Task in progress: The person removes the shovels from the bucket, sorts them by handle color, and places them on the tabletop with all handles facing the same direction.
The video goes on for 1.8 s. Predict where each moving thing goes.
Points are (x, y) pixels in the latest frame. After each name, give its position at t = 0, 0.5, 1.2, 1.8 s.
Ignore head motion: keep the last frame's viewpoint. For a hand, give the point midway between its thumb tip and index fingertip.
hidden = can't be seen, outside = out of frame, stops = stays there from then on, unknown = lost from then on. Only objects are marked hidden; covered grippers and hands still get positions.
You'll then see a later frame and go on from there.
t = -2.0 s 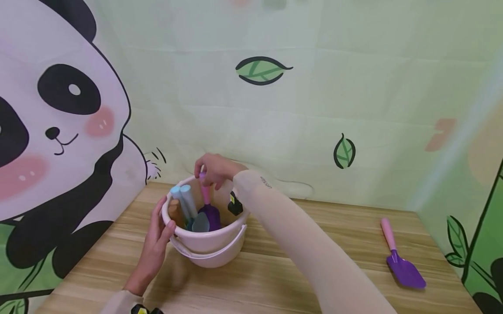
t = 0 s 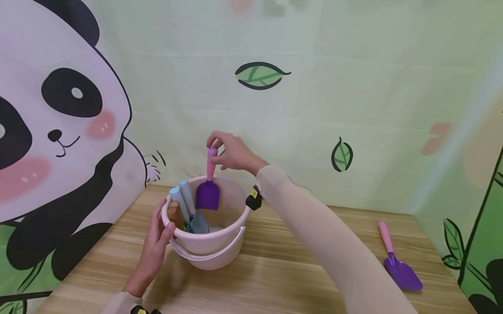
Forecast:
purple square shovel with pink handle: (210, 181) (211, 170) (218, 155) (234, 147)
right hand: (210, 155) (212, 142) (219, 120) (234, 112)

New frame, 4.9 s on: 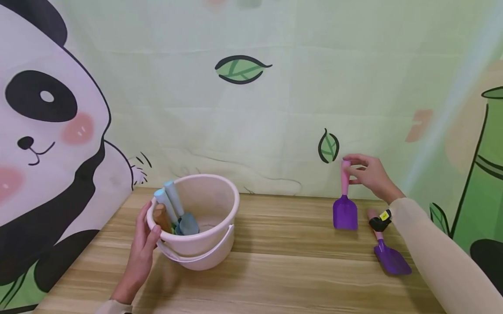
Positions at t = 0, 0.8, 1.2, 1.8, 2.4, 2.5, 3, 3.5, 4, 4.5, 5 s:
purple square shovel with pink handle: (345, 196) (350, 215) (353, 221) (354, 230) (356, 235) (356, 236) (357, 238) stops
right hand: (334, 163) (336, 180) (338, 185) (338, 196) (337, 202) (337, 204) (337, 208) (336, 209) (336, 208) (338, 197) (337, 195)

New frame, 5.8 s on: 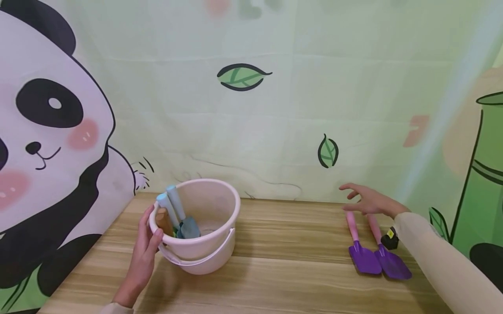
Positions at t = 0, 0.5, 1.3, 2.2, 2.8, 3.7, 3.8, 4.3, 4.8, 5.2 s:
right hand: (330, 194) (320, 186) (300, 173) (269, 159) (241, 155) (190, 168) (185, 171) (172, 186) (171, 193) (171, 194)

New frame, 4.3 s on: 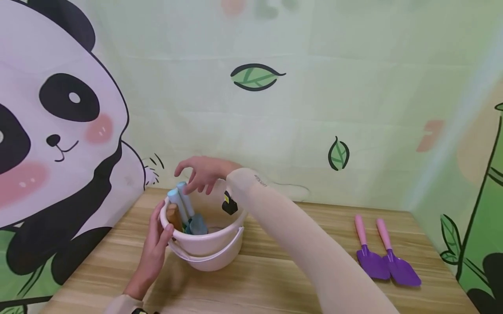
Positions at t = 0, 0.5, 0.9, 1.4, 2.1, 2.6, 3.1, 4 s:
light blue toy shovel: (192, 214) (192, 214) (192, 214) (193, 215) (193, 210) (195, 205) (193, 195) (199, 186)
right hand: (182, 183) (181, 189) (182, 191) (184, 191) (186, 187) (190, 181) (190, 169) (196, 158)

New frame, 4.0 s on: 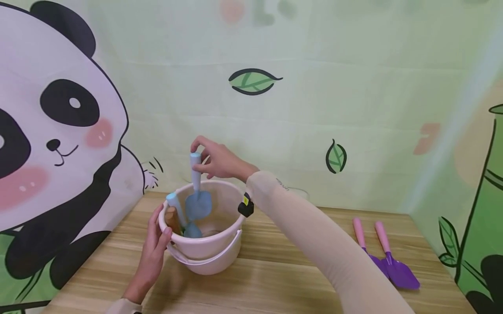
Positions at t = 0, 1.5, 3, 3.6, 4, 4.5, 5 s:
light blue toy shovel: (197, 188) (221, 164) (289, 171) (314, 182) (329, 189) (337, 196) (338, 207)
right hand: (195, 161) (219, 134) (284, 143) (307, 155) (320, 160) (328, 166) (329, 175)

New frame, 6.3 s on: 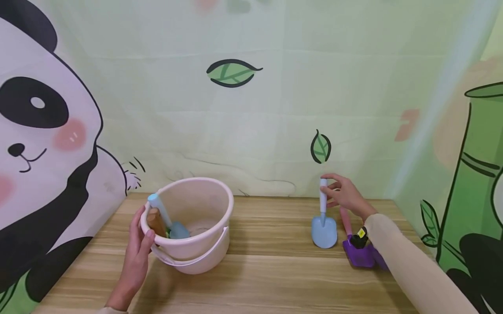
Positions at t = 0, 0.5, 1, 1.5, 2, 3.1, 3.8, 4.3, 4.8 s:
light blue toy shovel: (323, 213) (322, 219) (323, 227) (322, 233) stops
right hand: (313, 181) (310, 189) (309, 197) (308, 203) (308, 205) (308, 208) (309, 205) (310, 204) (308, 201)

